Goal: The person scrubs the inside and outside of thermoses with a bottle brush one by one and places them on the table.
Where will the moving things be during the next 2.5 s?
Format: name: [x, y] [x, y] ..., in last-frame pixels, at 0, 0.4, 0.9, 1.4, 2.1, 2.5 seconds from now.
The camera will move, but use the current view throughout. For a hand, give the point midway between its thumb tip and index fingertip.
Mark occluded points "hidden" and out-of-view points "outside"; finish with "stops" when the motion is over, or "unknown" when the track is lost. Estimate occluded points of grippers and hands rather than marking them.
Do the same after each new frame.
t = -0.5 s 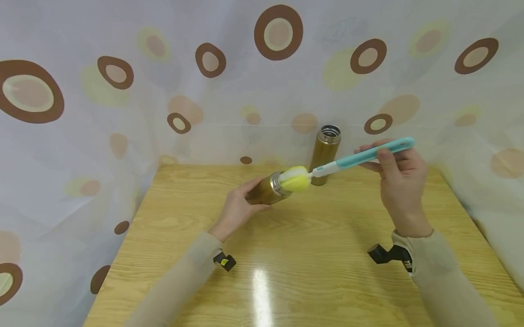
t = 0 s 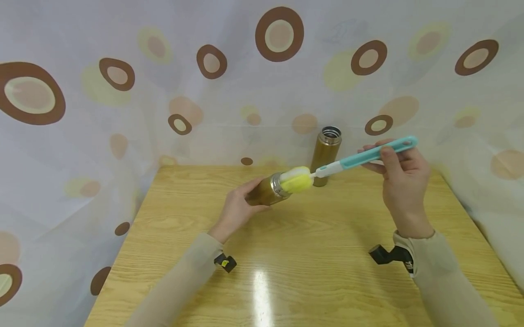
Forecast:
bottle brush with yellow sponge and teal handle: [343, 164] [344, 163] [344, 165] [349, 163] [368, 158] [363, 161]
right hand: [380, 146] [382, 146] [381, 148] [380, 150] [409, 142] [401, 146]

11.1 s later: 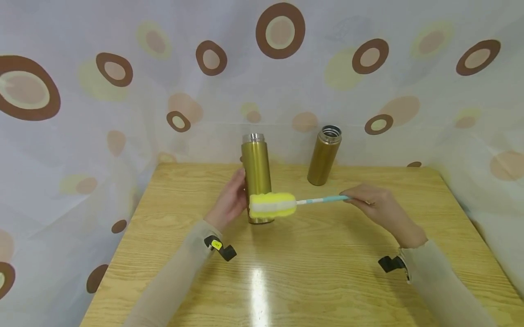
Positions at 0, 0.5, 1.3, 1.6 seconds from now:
gold thermos: [258, 178] [266, 187] [268, 188] hidden
bottle brush with yellow sponge and teal handle: [309, 202] [316, 183] [318, 180] hidden
left hand: [255, 168] [265, 174] [267, 176] unknown
right hand: [347, 198] [354, 186] [353, 184] unknown

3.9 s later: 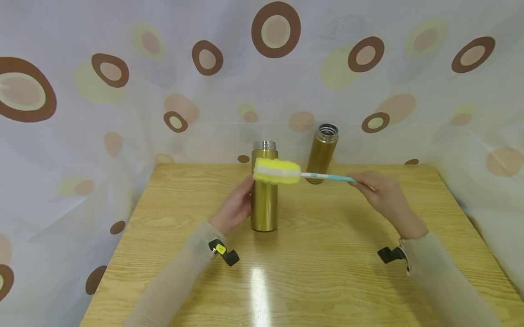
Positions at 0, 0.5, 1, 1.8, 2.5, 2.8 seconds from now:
gold thermos: [264, 186] [264, 188] [258, 176] [268, 190] [260, 178] hidden
bottle brush with yellow sponge and teal handle: [314, 176] [312, 174] [307, 202] [316, 167] [308, 193] hidden
left hand: [266, 175] [265, 175] [257, 167] [267, 177] [256, 168] unknown
right hand: [351, 181] [350, 181] [344, 199] [355, 177] [345, 194] unknown

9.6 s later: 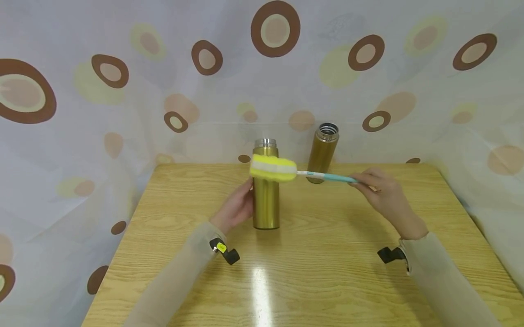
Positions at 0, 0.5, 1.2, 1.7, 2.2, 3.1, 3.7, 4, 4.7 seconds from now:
gold thermos: [266, 184] [266, 184] [261, 179] [264, 185] [268, 190] [258, 177] [266, 191] [265, 190] [255, 175]
bottle brush with yellow sponge and teal handle: [311, 174] [308, 176] [307, 204] [309, 186] [312, 169] [308, 199] [312, 171] [311, 168] [306, 200]
left hand: [266, 176] [264, 174] [261, 171] [264, 176] [269, 178] [256, 169] [267, 179] [264, 178] [254, 167]
right hand: [352, 183] [350, 184] [348, 200] [351, 189] [353, 180] [348, 198] [353, 180] [350, 179] [346, 200]

